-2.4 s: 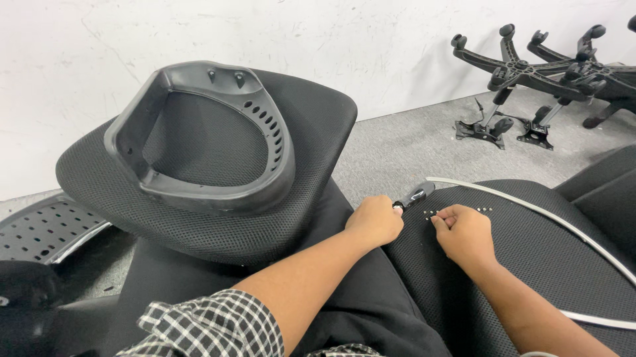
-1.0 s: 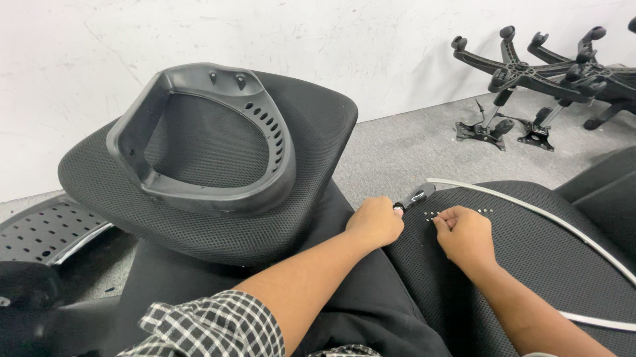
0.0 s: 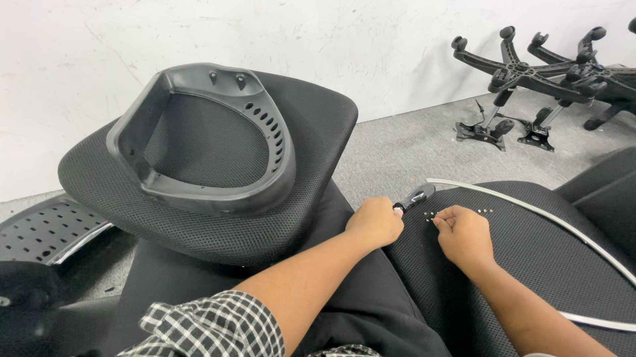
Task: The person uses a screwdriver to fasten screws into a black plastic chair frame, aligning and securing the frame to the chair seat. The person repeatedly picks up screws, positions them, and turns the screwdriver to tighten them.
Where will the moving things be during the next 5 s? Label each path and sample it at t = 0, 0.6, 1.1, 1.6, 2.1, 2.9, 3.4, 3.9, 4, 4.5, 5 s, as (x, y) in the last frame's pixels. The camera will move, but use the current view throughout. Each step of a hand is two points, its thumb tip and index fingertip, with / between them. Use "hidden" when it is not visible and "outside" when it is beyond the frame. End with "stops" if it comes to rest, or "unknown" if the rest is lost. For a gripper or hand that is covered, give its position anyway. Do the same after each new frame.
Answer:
black-handled screwdriver: (408, 201) (408, 201) (409, 199) (407, 200) (409, 199) (372, 137) (264, 124) (208, 106) (213, 109) (223, 115) (230, 130)
left hand: (399, 211)/(388, 217) (399, 210)/(388, 217) (399, 207)/(388, 213) (399, 207)/(387, 214) (399, 208)/(388, 217) (359, 152)/(359, 178) (271, 148)/(280, 162) (224, 123)/(215, 147) (227, 125)/(214, 147) (227, 146)/(217, 156) (218, 160)/(215, 172)
right hand: (437, 221)/(440, 220) (439, 220)/(441, 218) (440, 218)/(441, 216) (437, 220)/(440, 217) (439, 216)/(439, 216) (377, 143)/(372, 144) (280, 136)/(275, 135) (231, 132)/(227, 126) (231, 132)/(228, 127) (235, 145)/(238, 107) (225, 129)/(249, 94)

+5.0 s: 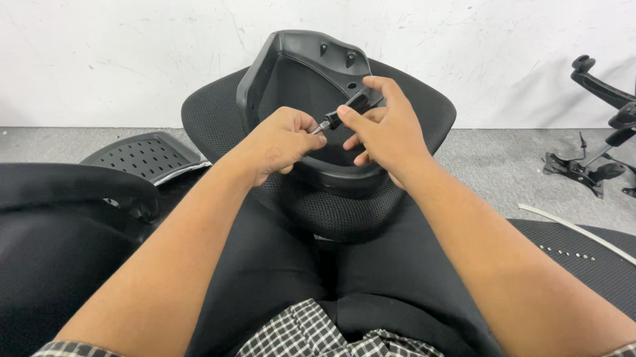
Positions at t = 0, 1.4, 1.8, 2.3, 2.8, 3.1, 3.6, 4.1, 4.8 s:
black-handled screwdriver: (343, 113) (359, 105) (366, 98) (362, 98) (361, 97) (356, 99) (355, 97) (363, 94) (377, 100)
small screw: hidden (291, 130) (293, 128) (288, 132) (286, 131) (282, 132) (279, 129) (287, 123) (305, 129)
left hand: (324, 140)/(319, 150) (295, 137)/(293, 142) (279, 131)/(280, 137) (280, 133)/(282, 138) (280, 132)/(283, 137) (277, 131)/(280, 137) (275, 128)/(278, 136) (242, 112)/(247, 124) (276, 90)/(263, 117)
right hand: (342, 111)/(367, 82) (376, 87)/(369, 100) (383, 80)/(384, 92) (376, 79)/(379, 89) (371, 79)/(379, 89) (365, 86)/(369, 91) (356, 83)/(369, 90) (366, 83)/(378, 87) (379, 88)/(395, 88)

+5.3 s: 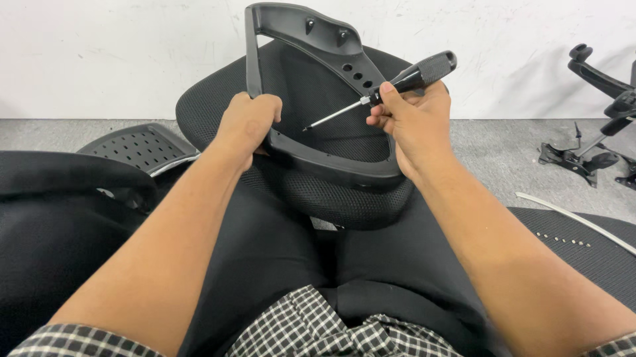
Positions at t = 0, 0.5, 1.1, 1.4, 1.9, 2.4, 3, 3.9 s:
black-handled screwdriver: (380, 94) (370, 76) (330, 61) (318, 62) (309, 58) (294, 51) (298, 53) (291, 62)
small screw: (305, 129) (294, 123) (274, 130) (276, 135) (275, 136) hidden hidden hidden
left hand: (276, 109)/(267, 110) (286, 147)/(268, 124) (283, 147)/(265, 124) (283, 147)/(266, 123) (284, 146)/(267, 123) (284, 144)/(269, 122) (292, 144)/(266, 123) (295, 142)/(274, 130)
right hand: (385, 82)/(400, 82) (372, 63)/(384, 60) (325, 54)/(344, 34) (313, 57)/(332, 30) (302, 54)/(317, 25) (269, 60)/(290, 68) (278, 66)/(282, 54) (278, 92)/(282, 78)

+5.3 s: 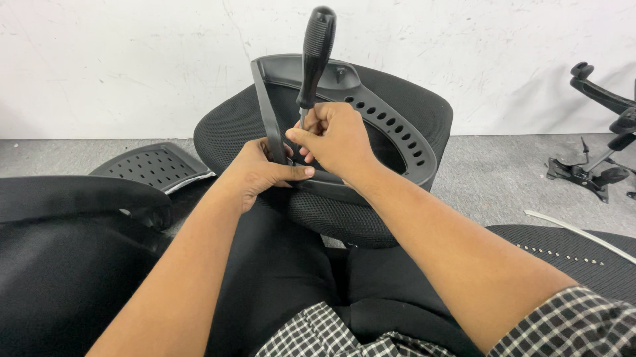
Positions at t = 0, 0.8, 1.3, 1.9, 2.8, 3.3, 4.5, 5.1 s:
black-handled screwdriver: (309, 89) (315, 91) (311, 97) (298, 93) (293, 87) (293, 91) stops
left hand: (311, 173)/(294, 157) (306, 175)/(291, 157) (294, 108)/(259, 109) (312, 98)/(302, 113) (306, 93)/(306, 102) (336, 134)/(304, 113) (331, 130)/(302, 120) (332, 132)/(304, 120)
right hand: (290, 134)/(306, 141) (290, 132)/(303, 138) (290, 137)/(308, 144) (296, 142)/(299, 136) (313, 96)/(310, 91) (309, 61)/(287, 5) (291, 57)/(278, 9) (284, 58)/(274, 21)

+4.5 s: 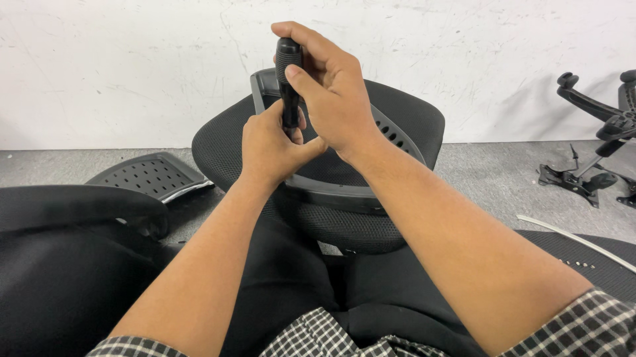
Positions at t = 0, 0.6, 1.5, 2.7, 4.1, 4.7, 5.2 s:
left hand: (327, 141)/(298, 132) (329, 143)/(301, 132) (333, 150)/(301, 131) (306, 111)/(303, 128) (331, 140)/(298, 136) (329, 138)/(298, 139) (324, 132)/(300, 136)
right hand: (288, 72)/(276, 27) (282, 73)/(272, 38) (281, 81)/(273, 40) (277, 80)/(265, 41) (283, 83)/(270, 38) (266, 89)/(269, 44) (280, 82)/(269, 40)

